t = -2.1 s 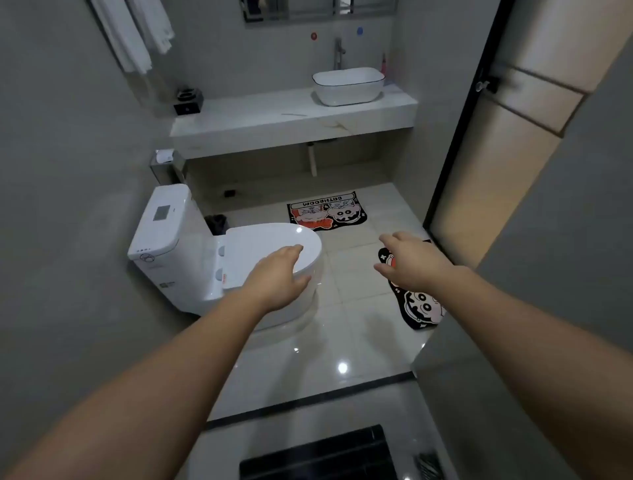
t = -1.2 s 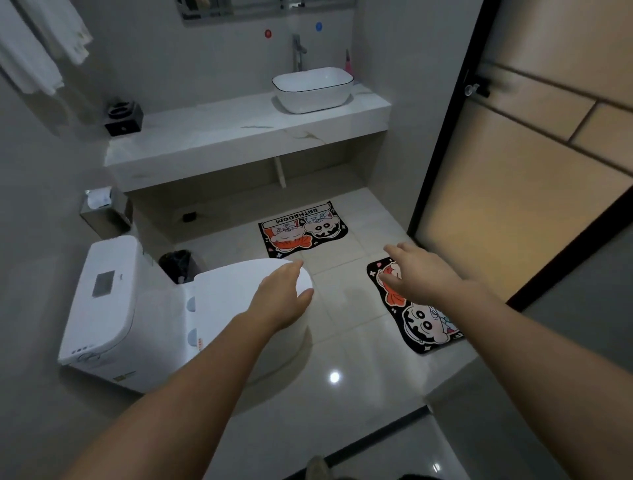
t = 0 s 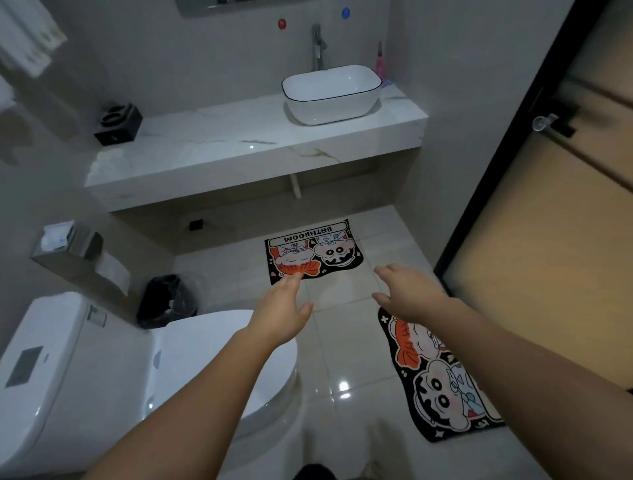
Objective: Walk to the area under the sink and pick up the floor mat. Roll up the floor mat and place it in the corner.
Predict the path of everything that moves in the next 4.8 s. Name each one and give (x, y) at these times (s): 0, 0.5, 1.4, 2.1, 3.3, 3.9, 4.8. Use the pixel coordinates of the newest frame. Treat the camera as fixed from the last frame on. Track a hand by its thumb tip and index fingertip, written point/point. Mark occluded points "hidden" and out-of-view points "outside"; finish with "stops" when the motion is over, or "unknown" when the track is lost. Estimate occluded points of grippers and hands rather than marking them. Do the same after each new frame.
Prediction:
left hand: (311, 298)/(300, 266) (296, 245)/(289, 222) (291, 192)/(286, 179) (292, 163)/(286, 154) (300, 199)/(301, 192) (308, 224)/(311, 215) (314, 229)/(318, 220)
right hand: (372, 291)/(376, 266) (355, 233)/(359, 217) (335, 172)/(337, 163) (332, 146)/(331, 141) (325, 199)/(326, 196) (330, 220)/(331, 216) (345, 239)/(348, 238)

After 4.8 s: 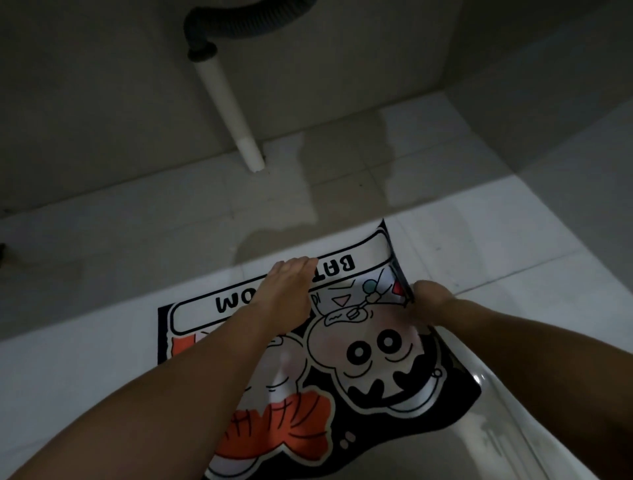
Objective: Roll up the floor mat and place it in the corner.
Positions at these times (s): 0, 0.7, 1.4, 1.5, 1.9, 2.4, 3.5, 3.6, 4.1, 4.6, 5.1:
black cartoon bathroom mat: (312, 356) (327, 336) (356, 285) (354, 283) (356, 288) (358, 276) (360, 282) (359, 278) (373, 284) (377, 280) (373, 268)
left hand: (305, 295)/(315, 256) (341, 242)/(347, 228) (331, 215)/(329, 216) (313, 220)/(320, 217) (332, 214)/(329, 204) (327, 205)/(326, 190) (357, 209)/(347, 194) (352, 208)/(341, 196) (338, 240)/(341, 221) (368, 240)/(356, 212) (359, 229)/(354, 216)
right hand: (408, 308)/(416, 300) (382, 246)/(370, 235) (398, 218)/(388, 204) (410, 208)/(379, 195) (419, 212)/(377, 170) (413, 199)/(421, 180) (393, 216)/(373, 166) (391, 213)/(374, 174) (392, 222)/(383, 203) (398, 235)/(394, 220) (403, 263)/(396, 237)

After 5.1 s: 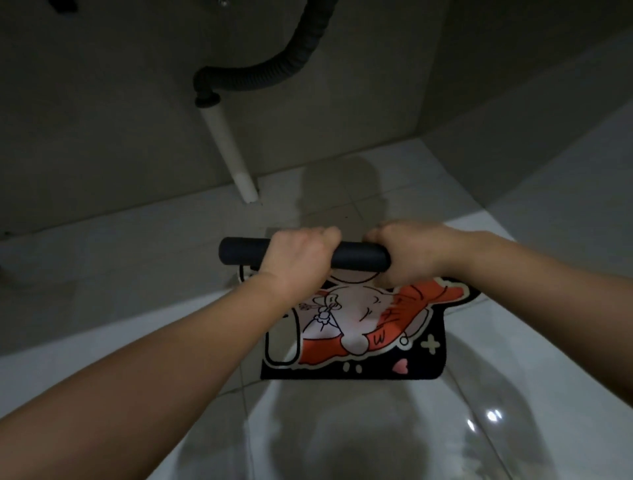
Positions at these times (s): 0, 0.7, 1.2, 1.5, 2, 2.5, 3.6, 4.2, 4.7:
black cartoon bathroom mat: (351, 289) (350, 286) (357, 281) (356, 272) (350, 264) (354, 262) (356, 268) stops
left hand: (336, 250)/(332, 238) (328, 261)/(331, 245) (338, 274)/(337, 261) (341, 250)/(348, 234) (322, 255)/(328, 243) (338, 283)/(344, 236) (338, 273)/(344, 246) (337, 271)/(342, 246) (342, 294)/(339, 270)
right hand: (374, 280)/(368, 257) (375, 291)/(367, 255) (374, 267)/(372, 250) (371, 282)/(369, 260) (362, 271)/(358, 242) (382, 254)/(375, 240) (378, 288)/(369, 267) (374, 297)/(365, 269) (374, 282)/(368, 256)

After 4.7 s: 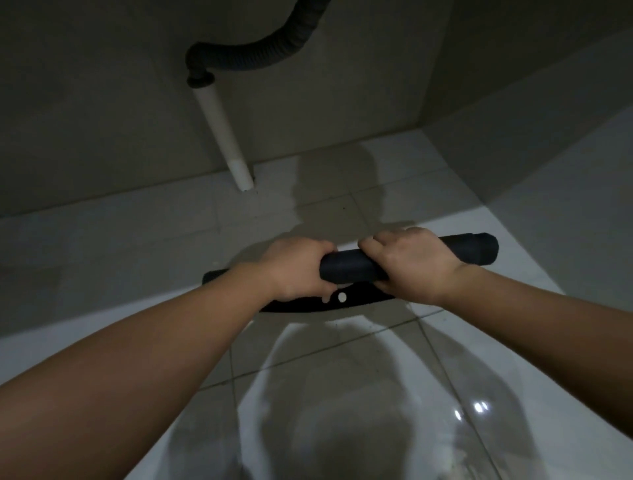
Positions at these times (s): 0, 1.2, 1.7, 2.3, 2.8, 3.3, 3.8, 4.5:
black cartoon bathroom mat: (351, 266) (379, 264) (436, 258) (418, 267) (428, 260) (469, 184) (502, 176) (492, 201)
left hand: (336, 289)/(335, 264) (373, 289)/(377, 253) (442, 290)/(428, 253) (436, 288)/(427, 250) (423, 285)/(423, 253) (457, 183)/(452, 204) (525, 187)/(511, 182) (505, 208)/(492, 211)
right hand: (371, 278)/(366, 250) (429, 268)/(415, 249) (431, 169)/(450, 181) (400, 185)/(391, 167) (462, 251)/(445, 212) (530, 172)/(539, 174) (557, 205)/(565, 204) (523, 243)/(518, 231)

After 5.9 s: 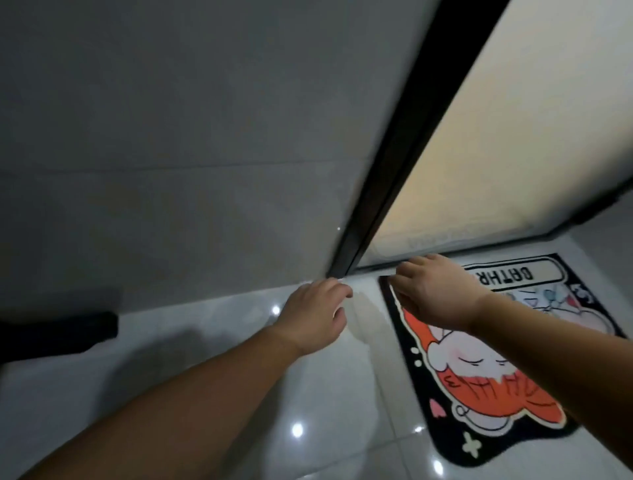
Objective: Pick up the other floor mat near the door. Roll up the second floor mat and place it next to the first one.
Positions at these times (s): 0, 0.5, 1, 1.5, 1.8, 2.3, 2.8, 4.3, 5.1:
black cartoon bathroom mat: (509, 351) (509, 351) (509, 351) (509, 351) (509, 351) (519, 341) outside (569, 319) (576, 312)
left hand: (344, 303)/(351, 288) (454, 270)/(434, 276) (511, 284)/(494, 274) (562, 316)/(568, 296) (557, 314)/(565, 297) (568, 310)/(582, 294) outside (610, 243)/(613, 251) (615, 241)/(628, 240)
right hand: (404, 292)/(409, 291) (484, 260)/(488, 266) (535, 270)/(547, 287) (623, 361)/outside (614, 359)/outside outside outside outside outside

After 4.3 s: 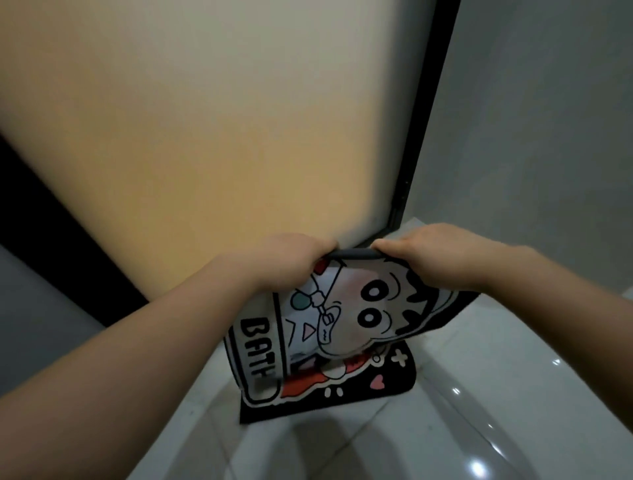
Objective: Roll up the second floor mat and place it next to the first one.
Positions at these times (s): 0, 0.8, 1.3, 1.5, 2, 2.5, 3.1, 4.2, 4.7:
black cartoon bathroom mat: (336, 332) (329, 325) (336, 329) (331, 315) (333, 325) (337, 320) (341, 319) (342, 326) (344, 327)
left hand: (317, 255)/(329, 258) (313, 253)/(322, 249) (328, 248)/(323, 243) (314, 245)/(316, 242) (330, 255)/(329, 248) (336, 281)/(332, 262) (329, 282)/(326, 258) (326, 288)/(331, 277) (325, 311)/(329, 297)
right hand: (408, 251)/(364, 234) (390, 257)/(391, 252) (365, 255)/(352, 222) (367, 256)/(365, 245) (356, 258)/(366, 239) (362, 254)/(365, 247) (349, 274)/(359, 264) (357, 318)/(360, 297) (359, 298)/(359, 284)

